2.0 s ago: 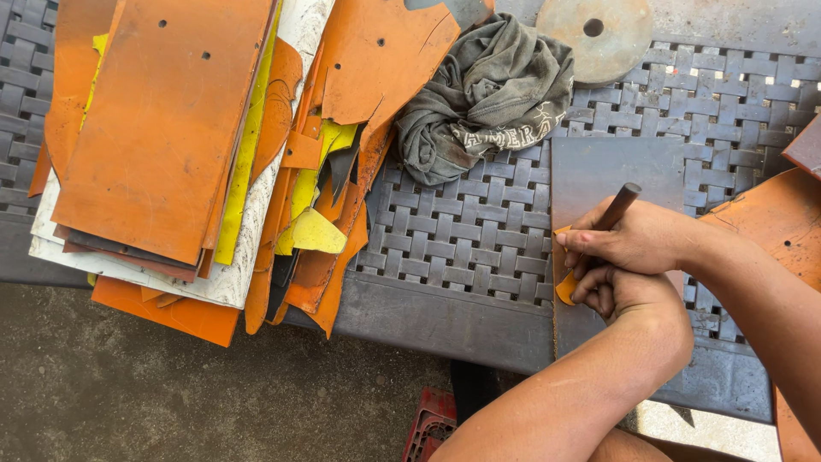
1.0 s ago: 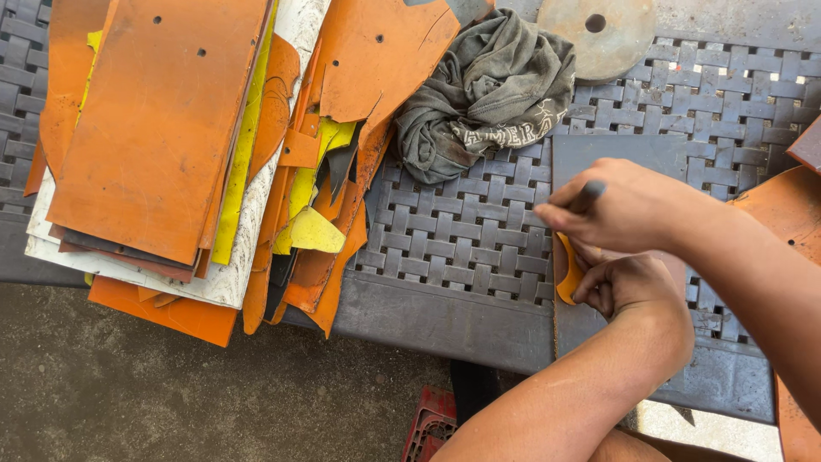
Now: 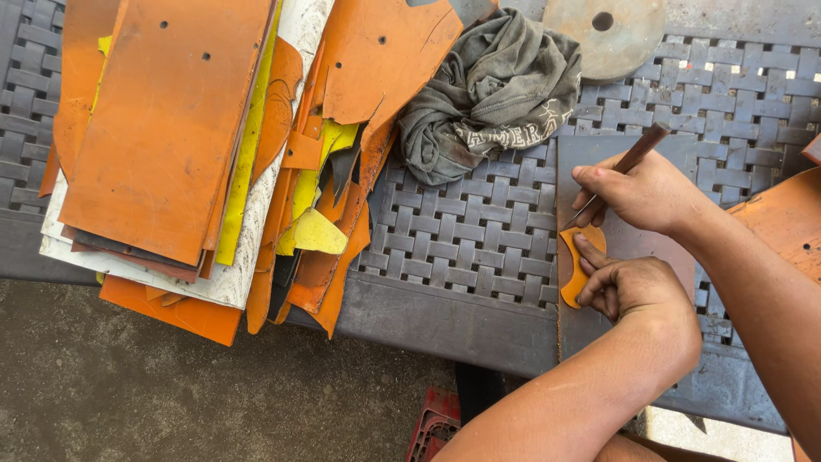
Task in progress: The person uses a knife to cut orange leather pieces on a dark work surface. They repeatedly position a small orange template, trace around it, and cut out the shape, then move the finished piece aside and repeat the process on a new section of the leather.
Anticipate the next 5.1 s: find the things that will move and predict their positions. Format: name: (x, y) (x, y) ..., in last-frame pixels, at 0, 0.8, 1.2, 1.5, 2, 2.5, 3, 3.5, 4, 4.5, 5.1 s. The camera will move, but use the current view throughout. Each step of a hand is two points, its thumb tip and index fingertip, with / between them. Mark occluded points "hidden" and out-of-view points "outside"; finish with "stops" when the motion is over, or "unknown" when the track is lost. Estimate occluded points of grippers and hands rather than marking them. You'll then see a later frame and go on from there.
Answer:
small curved orange template: (579, 264) (578, 262) (572, 241) (581, 271) (585, 335) (603, 277) (637, 253) stops
wooden-handled scribing knife: (616, 173) (619, 172) (785, 230) (683, 290) (705, 294) (703, 293) (672, 305) stops
left hand: (600, 299)/(589, 259) (595, 290)/(584, 268) (605, 300)/(591, 287) (587, 339)/(561, 302) (550, 315)/(558, 307) (588, 303)/(591, 257) (624, 278)/(626, 236) (620, 274)/(622, 238) (619, 275)/(622, 238) (609, 267)/(623, 237) (580, 263)/(624, 234)
right hand: (581, 169)/(584, 199) (575, 175)/(586, 203) (730, 201)/(731, 199) (663, 266)/(675, 257) (698, 262)/(697, 252) (680, 264)/(689, 251) (622, 300)/(643, 259) stops

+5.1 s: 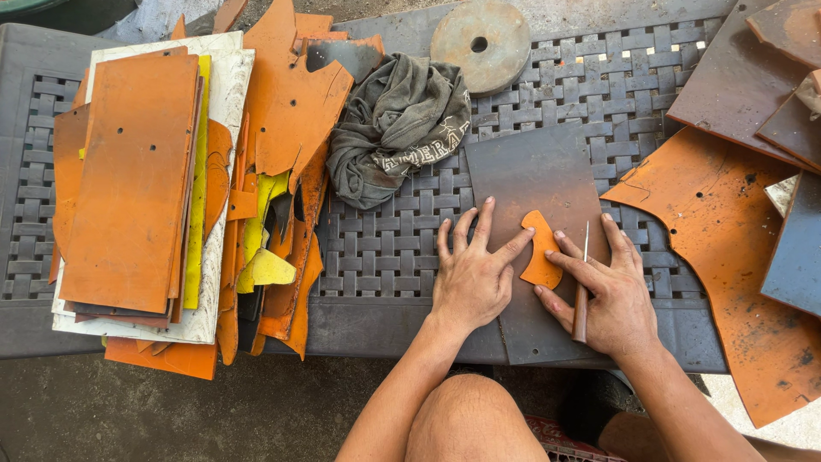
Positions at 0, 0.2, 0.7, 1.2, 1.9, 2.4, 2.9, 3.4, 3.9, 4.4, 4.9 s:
small curved orange template: (541, 249) (541, 249) (540, 249) (541, 249) (544, 246) (551, 245) (549, 244) (549, 242) (555, 277) (546, 268) (537, 260)
wooden-handled scribing knife: (581, 290) (582, 290) (582, 289) (581, 290) (581, 288) (621, 210) (614, 222) (644, 330) (580, 340) (595, 324) (568, 199)
left hand: (505, 267)/(532, 234) (504, 267)/(532, 234) (502, 264)/(532, 233) (504, 266)/(534, 237) (537, 270)/(539, 238) (532, 259)/(541, 228) (531, 259)/(534, 232) (530, 254)/(530, 241) (544, 254)/(546, 253) (543, 259)/(548, 257) (589, 297)/(588, 283)
right hand: (538, 293)/(550, 253) (537, 294)/(549, 255) (536, 296)/(549, 257) (535, 295)/(548, 256) (539, 291)/(549, 255) (584, 187)/(568, 205) (574, 203)/(565, 220) (604, 284)/(582, 292) (552, 308)/(543, 295) (571, 290)/(583, 302) (509, 201)/(523, 231)

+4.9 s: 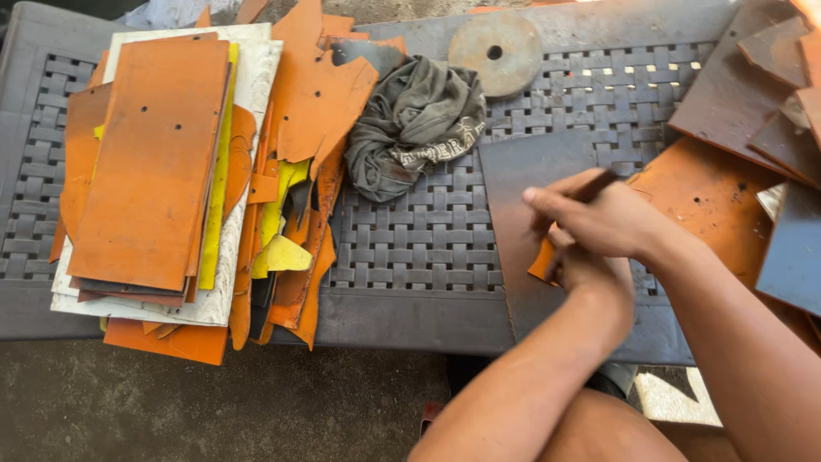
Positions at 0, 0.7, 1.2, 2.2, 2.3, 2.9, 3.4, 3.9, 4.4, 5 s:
small curved orange template: (544, 258) (541, 267) (548, 270) (544, 253) (543, 252) (546, 234) (500, 292) (492, 292) (460, 304) (462, 308)
wooden-handled scribing knife: (584, 195) (543, 211) (518, 236) (551, 165) (562, 157) (647, 190) (622, 285) (522, 272) (501, 284) (522, 286)
left hand: (594, 293)/(592, 280) (594, 311)/(587, 293) (601, 312)/(592, 304) (582, 292)/(570, 279) (589, 283)/(573, 269) (579, 290)/(573, 295) (514, 327)/(478, 288) (506, 326)/(470, 302) (490, 324)/(453, 318) (490, 326)/(452, 318)
right hand: (528, 196)/(538, 226) (506, 223)/(526, 245) (506, 233)/(525, 229) (519, 173)/(540, 199) (527, 163)/(540, 191) (603, 166)/(592, 185) (601, 260)/(601, 243) (529, 272)/(496, 231) (491, 279)/(485, 245) (513, 314)/(501, 298)

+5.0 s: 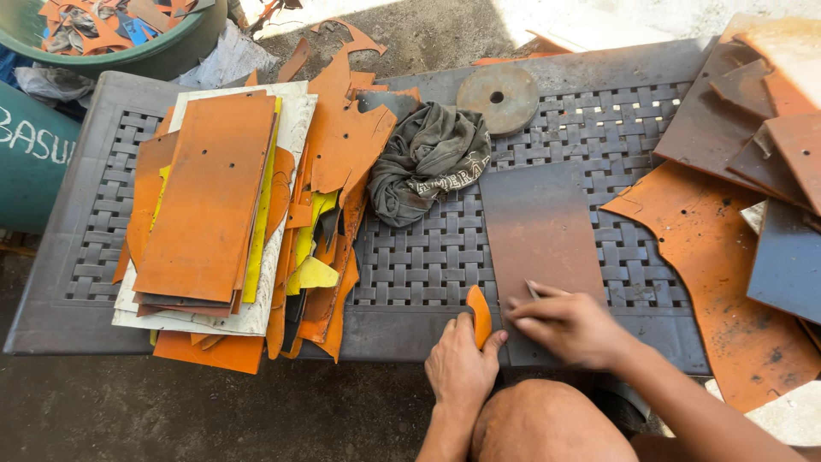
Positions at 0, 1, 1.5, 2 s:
small curved orange template: (480, 316) (573, 265) (570, 255) (566, 258)
wooden-handled scribing knife: (535, 295) (615, 305) (608, 301) (605, 305)
left hand: (506, 332)/(471, 326) (561, 291)/(563, 249) (559, 280)/(560, 250) (556, 282)/(558, 254)
right hand: (527, 320)/(515, 306) (573, 311)/(585, 263) (571, 295)/(579, 258) (568, 298)/(577, 263)

